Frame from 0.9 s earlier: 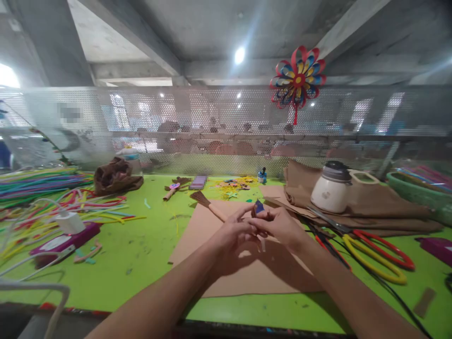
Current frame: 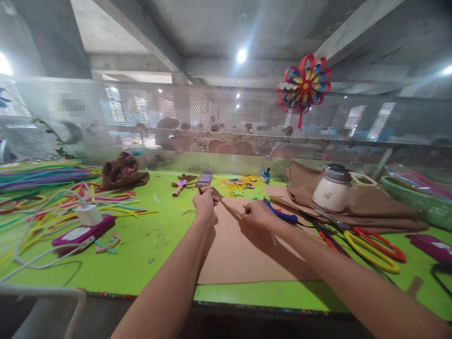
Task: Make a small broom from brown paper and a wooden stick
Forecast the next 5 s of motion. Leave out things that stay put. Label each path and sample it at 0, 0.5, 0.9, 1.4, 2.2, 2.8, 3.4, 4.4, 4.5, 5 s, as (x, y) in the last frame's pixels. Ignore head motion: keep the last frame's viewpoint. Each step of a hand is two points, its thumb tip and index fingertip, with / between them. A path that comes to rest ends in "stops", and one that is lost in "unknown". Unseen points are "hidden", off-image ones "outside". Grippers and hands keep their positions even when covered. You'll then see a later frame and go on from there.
small brown paper broom: (226, 204) (248, 190) (249, 191) (240, 203) (234, 214) (234, 214) (234, 214) (234, 214) (234, 214) (229, 221)
tan rectangular paper strip: (277, 192) (277, 192) (277, 192) (277, 192) (277, 192) (277, 192) (277, 192) (300, 197) (306, 194) (282, 236)
left hand: (213, 191)/(211, 190) (248, 196)/(253, 199) (252, 199)/(258, 206) unknown
right hand: (242, 216)/(249, 220) (262, 208)/(262, 216) (255, 214)/(259, 222) (256, 225)/(259, 231) (265, 214)/(260, 217) (302, 217)/(307, 219) (309, 204)/(311, 208) (314, 197)/(311, 200) (316, 192)/(313, 195) (301, 235)/(298, 238)

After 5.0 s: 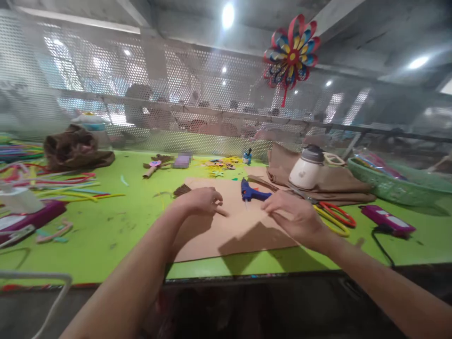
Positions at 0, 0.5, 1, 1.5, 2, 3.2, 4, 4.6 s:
small brown paper broom: (201, 202) (208, 204) (205, 207) (206, 206) (207, 196) (259, 148) (230, 183) (219, 195)
tan rectangular paper strip: (253, 214) (234, 229) (228, 248) (233, 256) (234, 259) (234, 253) stops
thin yellow string: hidden hidden hidden hidden hidden hidden (235, 186) (233, 199)
left hand: (215, 210)/(222, 207) (214, 206)/(216, 207) (186, 194)/(185, 190) (194, 205)/(195, 207) (199, 196)/(199, 197) (247, 152)/(245, 153) (212, 193)/(214, 192) (211, 202)/(212, 200)
right hand: (270, 212)/(267, 215) (253, 248)/(245, 249) (229, 254)/(225, 240) (234, 281)/(229, 259) (245, 276)/(243, 274) (210, 186)/(207, 178) (258, 184)/(263, 191) (261, 200)/(258, 204)

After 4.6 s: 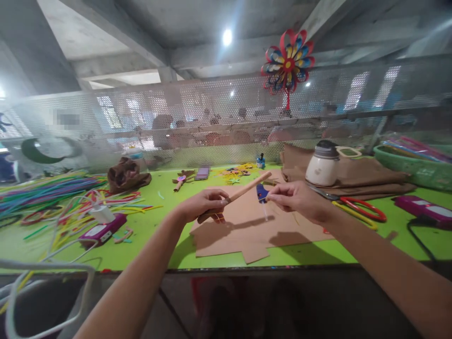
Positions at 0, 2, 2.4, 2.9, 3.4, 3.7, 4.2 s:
small brown paper broom: (234, 197) (238, 190) (248, 199) (245, 198) (241, 193) (254, 191) (252, 197)
thin yellow string: (247, 200) (257, 178) (258, 187) (257, 189) hidden hidden hidden
left hand: (228, 203)/(230, 201) (234, 192)/(239, 201) (247, 210)/(249, 212) (240, 211)/(234, 218) (235, 200)/(230, 206) (243, 200)/(243, 199) (238, 203)/(239, 199)
right hand: (269, 198)/(268, 202) (283, 155)/(283, 160) (278, 156)/(279, 161) (286, 171)/(286, 176) (292, 197)/(290, 201) (251, 212)/(244, 203) (264, 210)/(259, 215)

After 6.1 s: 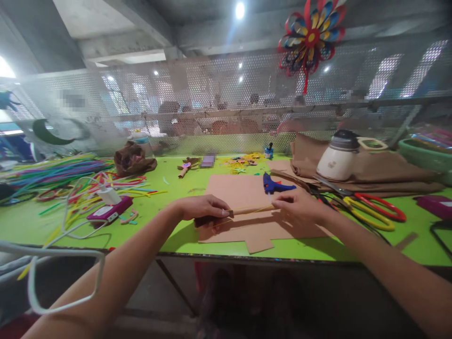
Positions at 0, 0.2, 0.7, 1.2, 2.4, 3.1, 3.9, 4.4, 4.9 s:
small brown paper broom: (235, 213) (231, 218) (231, 226) (231, 222) (235, 230) (231, 231) stops
tan rectangular paper strip: (257, 236) (257, 236) (257, 236) (257, 236) (257, 236) (257, 236) (256, 242) (251, 230) (251, 223)
thin yellow string: (251, 212) (247, 217) (246, 223) (256, 221) (262, 227) (265, 226) (255, 230) hidden hidden
left hand: (230, 217)/(231, 223) (226, 221)/(219, 230) (226, 227)/(225, 230) (242, 222)/(243, 217) (246, 228)/(250, 228) (244, 230)/(245, 231) (244, 231)/(246, 232) (243, 230)/(245, 233) (242, 230)/(241, 236)
right hand: (274, 204)/(276, 211) (270, 209)/(272, 216) (269, 214)/(268, 219) (270, 214)/(269, 218) (279, 223)/(275, 225) (289, 219)/(287, 222) (274, 255)/(272, 257) (263, 237)/(265, 244) (254, 217)/(258, 224)

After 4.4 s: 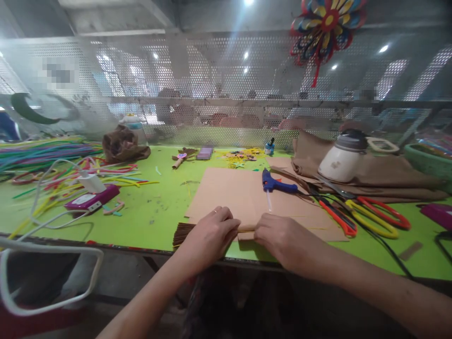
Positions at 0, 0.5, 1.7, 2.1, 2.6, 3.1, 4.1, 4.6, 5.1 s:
small brown paper broom: (221, 231) (221, 229) (226, 234) (226, 236) (225, 235) (225, 233) (222, 227) (223, 220) (223, 220)
tan rectangular paper strip: (246, 231) (246, 223) (248, 230) (249, 231) (245, 232) (246, 229) (246, 225) (243, 220) (246, 218)
left hand: (238, 230)/(239, 233) (236, 229)/(234, 236) (244, 233)/(240, 235) (244, 237)/(242, 235) (247, 232)/(239, 235) (249, 231)/(240, 227) (244, 225)/(239, 226) (236, 221)/(231, 225) (238, 219)/(238, 217)
right hand: (259, 239)/(260, 247) (251, 216)/(254, 224) (257, 233)/(257, 233) (259, 235)/(259, 232) (256, 232)/(255, 234) (253, 232)/(252, 235) (254, 229)/(254, 231) (253, 222)/(250, 221) (257, 218)/(254, 219)

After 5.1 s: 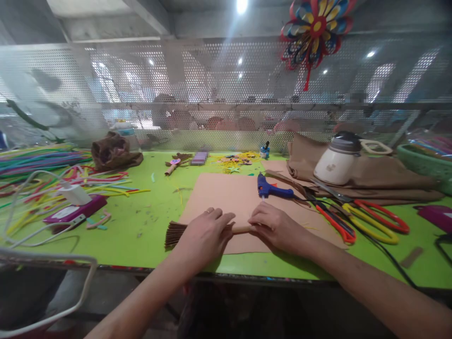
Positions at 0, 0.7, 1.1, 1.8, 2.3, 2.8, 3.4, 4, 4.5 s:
small brown paper broom: (217, 232) (218, 223) (219, 220) (220, 212) (229, 190) (238, 165) (220, 160) (213, 162) (217, 162)
tan rectangular paper strip: (241, 228) (239, 222) (239, 220) (237, 216) (248, 196) (252, 177) (237, 172) (238, 173) (241, 175)
thin yellow string: hidden hidden hidden hidden hidden hidden hidden (167, 146) (177, 121)
left hand: (232, 230)/(232, 227) (233, 224)/(229, 228) (229, 222)/(228, 224) (229, 216)/(226, 218) (235, 194)/(235, 198) (248, 179)/(252, 185) (239, 168)/(245, 169) (242, 172)/(246, 168) (243, 172)/(247, 170)
right hand: (252, 229)/(249, 230) (250, 226)/(248, 227) (249, 222)/(249, 225) (246, 216)/(250, 222) (252, 202)/(255, 208) (261, 186)/(262, 192) (249, 187)/(243, 168) (258, 186)/(256, 170) (256, 183)/(256, 199)

